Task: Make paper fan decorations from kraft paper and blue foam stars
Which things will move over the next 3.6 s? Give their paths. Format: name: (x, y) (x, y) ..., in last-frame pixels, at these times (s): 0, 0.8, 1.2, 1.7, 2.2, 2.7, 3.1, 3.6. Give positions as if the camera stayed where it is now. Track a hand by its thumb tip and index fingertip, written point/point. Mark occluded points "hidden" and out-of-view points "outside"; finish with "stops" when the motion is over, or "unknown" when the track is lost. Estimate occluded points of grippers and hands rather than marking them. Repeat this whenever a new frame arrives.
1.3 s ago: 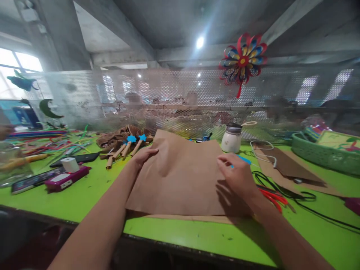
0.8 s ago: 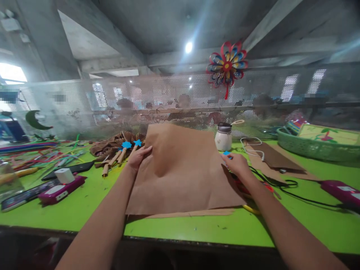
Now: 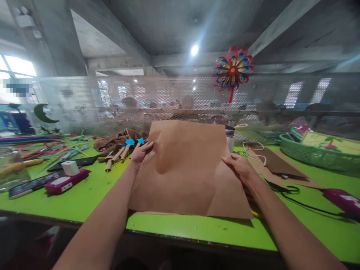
left hand: (154, 144)/(156, 140) (156, 145)/(156, 141) (157, 148)/(159, 145) (156, 147)/(158, 146) (158, 145)/(158, 147) (157, 140)/(155, 148) (159, 146)/(159, 147) (160, 157)/(162, 157)
right hand: (222, 159)/(223, 157) (225, 156)/(225, 154) (224, 155)/(224, 154) (225, 156)/(225, 154) (226, 155)/(226, 154) (227, 152)/(224, 153) stops

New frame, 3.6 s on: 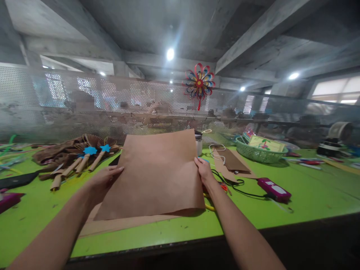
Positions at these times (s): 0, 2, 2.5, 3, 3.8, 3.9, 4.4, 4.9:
large brown kraft paper sheet: (157, 174) hidden (190, 118) (226, 110) (245, 170) (245, 171) (237, 180) (237, 180)
dark brown kraft paper strip: (232, 160) (241, 155) (233, 162) (238, 166) (212, 178) (212, 178) (192, 167) (156, 200)
right hand: (194, 158)/(191, 159) (252, 154)/(253, 158) (228, 168)/(235, 174) (253, 170)/(250, 171) (234, 196)/(231, 197) (235, 191)/(234, 192) (209, 164)/(209, 164) (155, 250)/(157, 257)

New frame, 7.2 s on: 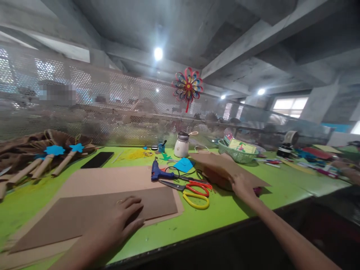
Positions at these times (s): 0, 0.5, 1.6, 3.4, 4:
large brown kraft paper sheet: (225, 168) hidden (224, 158) stops
light tan kraft paper sheet: hidden (202, 165) (202, 165) (202, 165) (194, 169)
left hand: (141, 220)/(144, 207) (138, 225)/(143, 207) (137, 227)/(144, 207) (139, 225)/(145, 208) (141, 224)/(146, 208)

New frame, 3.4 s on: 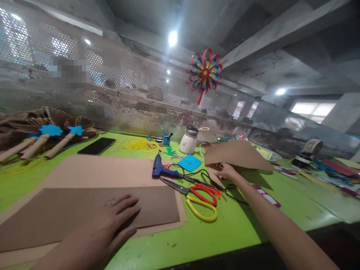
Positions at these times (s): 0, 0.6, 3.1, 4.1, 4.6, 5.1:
light tan kraft paper sheet: (217, 177) (214, 181) hidden outside hidden hidden
left hand: (132, 231)/(141, 210) (134, 231)/(142, 210) (134, 217)/(140, 212) (61, 234)/(68, 212) unknown

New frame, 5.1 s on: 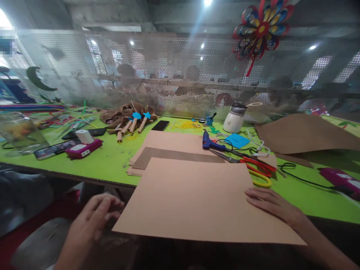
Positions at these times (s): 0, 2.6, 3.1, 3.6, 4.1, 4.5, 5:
light tan kraft paper sheet: (200, 199) (207, 163) (203, 165) (202, 153) (198, 80) (183, 147) (178, 159)
left hand: (115, 201)/(118, 203) (155, 172)/(153, 169) (155, 170)/(155, 157) (207, 171)/(219, 157) (181, 110)/(180, 95) (157, 131)/(151, 124) (163, 156)/(158, 153)
right hand: (264, 218)/(248, 201) (252, 183)/(253, 182) (249, 175)/(255, 162) (254, 156)/(256, 141) (285, 132)/(273, 117) (220, 156)/(213, 151) (207, 175)/(203, 164)

